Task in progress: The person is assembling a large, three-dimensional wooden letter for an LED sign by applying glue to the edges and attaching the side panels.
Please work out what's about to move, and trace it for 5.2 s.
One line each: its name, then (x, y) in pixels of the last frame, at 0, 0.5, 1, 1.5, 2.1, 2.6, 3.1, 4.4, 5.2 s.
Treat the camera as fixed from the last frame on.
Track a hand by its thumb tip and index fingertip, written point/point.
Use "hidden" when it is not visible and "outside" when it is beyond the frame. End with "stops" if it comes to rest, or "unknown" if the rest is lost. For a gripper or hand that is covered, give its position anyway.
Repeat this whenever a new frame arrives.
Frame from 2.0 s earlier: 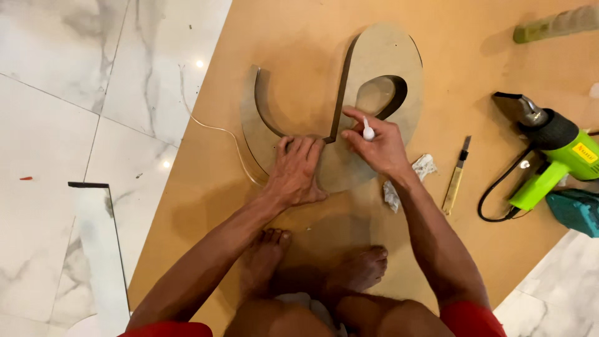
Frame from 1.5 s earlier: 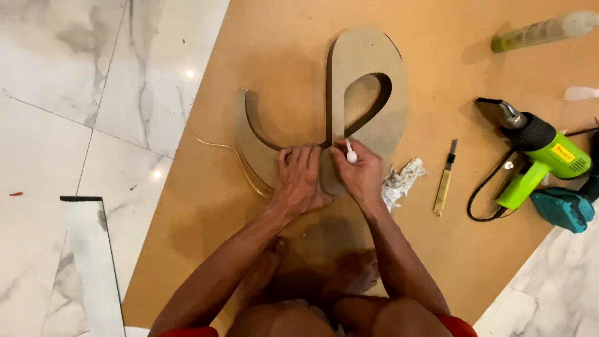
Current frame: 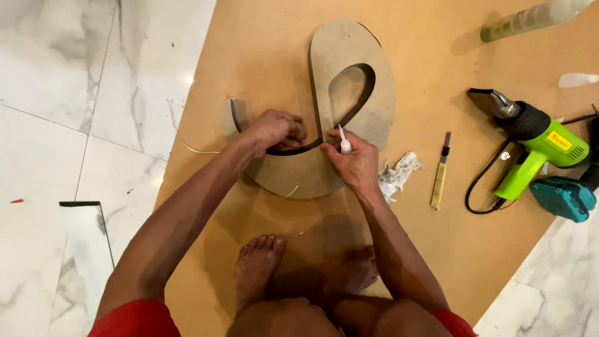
large wooden letter e: (342, 124) (341, 127) (340, 127) (348, 133) (353, 130) (353, 131) (361, 121) stops
small white glue bottle: (344, 143) (344, 145) (343, 146) (335, 162) (324, 164) (328, 165) (352, 165) (331, 149) (317, 146)
left hand: (300, 127)/(303, 119) (312, 175)/(313, 142) (276, 184)/(278, 138) (281, 208)/(290, 153) (275, 188)/(284, 154) (278, 192)/(277, 162) (294, 195)/(291, 172) (295, 196)/(293, 146) (295, 198)/(291, 144)
right hand: (324, 146)/(329, 133) (323, 147)/(329, 134) (324, 148)/(330, 135) (321, 158)/(321, 148) (317, 171)/(310, 161) (317, 168)/(315, 158) (347, 172)/(344, 150) (332, 136)/(327, 142) (312, 141)/(318, 153)

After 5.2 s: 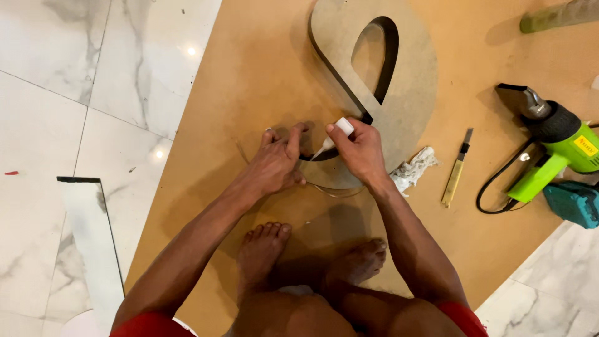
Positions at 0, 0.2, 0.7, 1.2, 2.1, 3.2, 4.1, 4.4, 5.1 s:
small white glue bottle: (337, 134) (337, 133) (366, 129) (459, 122) (444, 123) stops
left hand: (306, 185)/(306, 129) (303, 184)/(306, 131) (303, 183)/(306, 133) (302, 184)/(304, 140) (305, 184)/(301, 143) (320, 181)/(315, 118) (305, 191)/(306, 140) (323, 199)/(323, 150) (327, 204)/(326, 155)
right hand: (330, 126)/(335, 140) (331, 127)/(336, 141) (364, 115)/(363, 121) (443, 117)/(462, 110) (324, 164)/(322, 140) (328, 163)/(327, 143) (324, 163)/(328, 150) stops

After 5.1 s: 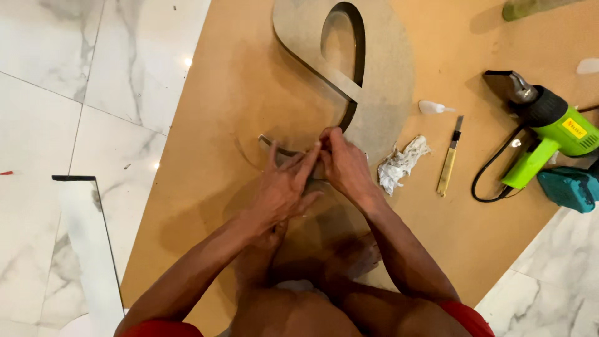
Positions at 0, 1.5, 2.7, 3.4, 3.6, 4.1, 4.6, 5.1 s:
large wooden letter e: (364, 95) (362, 94) (363, 93) (363, 87) (355, 81) stops
left hand: (321, 192)/(318, 141) (282, 167)/(280, 117) (283, 170)/(257, 126) (291, 171)/(275, 146) (294, 177)/(280, 157) (305, 179)/(309, 139) (302, 173)/(298, 146) (274, 169)/(267, 133)
right hand: (321, 153)/(325, 140) (301, 159)/(297, 137) (347, 136)/(377, 107) (382, 139)/(411, 121) (381, 132)/(407, 112) stops

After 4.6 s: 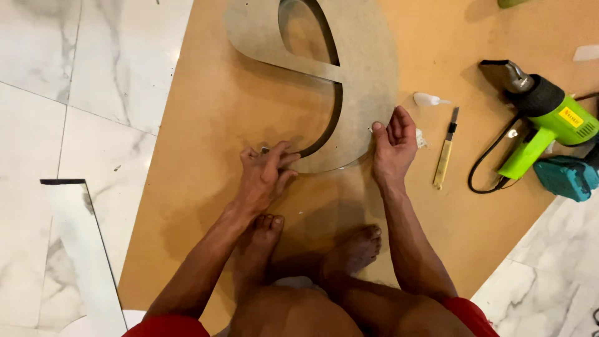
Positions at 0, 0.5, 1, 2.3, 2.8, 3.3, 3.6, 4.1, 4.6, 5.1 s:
left hand: (296, 170)/(291, 142) (268, 166)/(259, 130) (343, 174)/(321, 114) (322, 80)/(326, 41) (310, 80)/(321, 40) (316, 76)/(325, 46) (324, 76)/(330, 53) (282, 67)/(305, 43) (268, 63)/(252, 7) (359, 145)/(355, 110)

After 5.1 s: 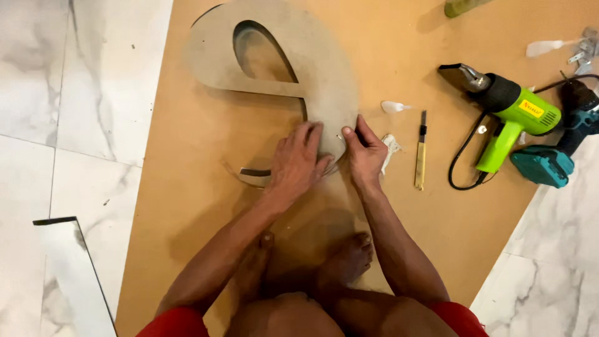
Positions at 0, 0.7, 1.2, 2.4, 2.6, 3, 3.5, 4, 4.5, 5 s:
large wooden letter e: (307, 91) (287, 86) (286, 84) (287, 78) (287, 78) (291, 66) (291, 62) (292, 61) (292, 62) (294, 51)
small white glue bottle: (393, 107) (393, 107) (393, 107) (392, 125) (370, 142) (352, 145) (347, 145) (335, 153) (332, 152) (329, 151)
left hand: (331, 157)/(322, 124) (318, 158)/(305, 114) (305, 165)/(304, 133) (296, 170)/(298, 148) (296, 169)/(299, 146) (298, 159)/(301, 138) (284, 165)/(292, 142) (285, 163)/(289, 144) (290, 162)/(282, 133) (293, 154)/(300, 135)
right hand: (345, 130)/(362, 115) (327, 128)/(338, 119) (329, 127)/(339, 117) (379, 120)/(389, 112) (358, 138)/(369, 128) (337, 145)/(347, 131) (332, 150)/(345, 136) (322, 158)/(331, 148) (322, 156)/(328, 145) (324, 159)/(329, 142)

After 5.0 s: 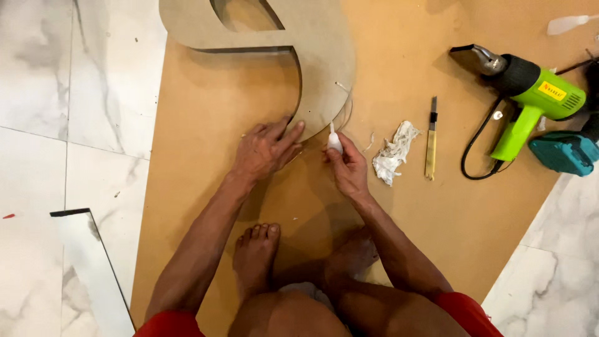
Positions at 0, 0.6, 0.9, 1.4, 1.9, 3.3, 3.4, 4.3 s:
small white glue bottle: (334, 141) (342, 149) (338, 154) (335, 154) (335, 154) (345, 152) (353, 146) (324, 145)
left hand: (297, 145)/(303, 125) (298, 143)/(303, 127) (297, 143)/(301, 129) (296, 143)/(301, 134) (297, 142)/(302, 133) (296, 142)/(301, 135) stops
right hand: (329, 150)/(334, 132) (346, 154)/(347, 144) (341, 158)/(343, 149) (338, 158)/(340, 149) (336, 158)/(340, 149) (346, 157)/(349, 149) (348, 158)/(355, 146) (311, 137)/(308, 128)

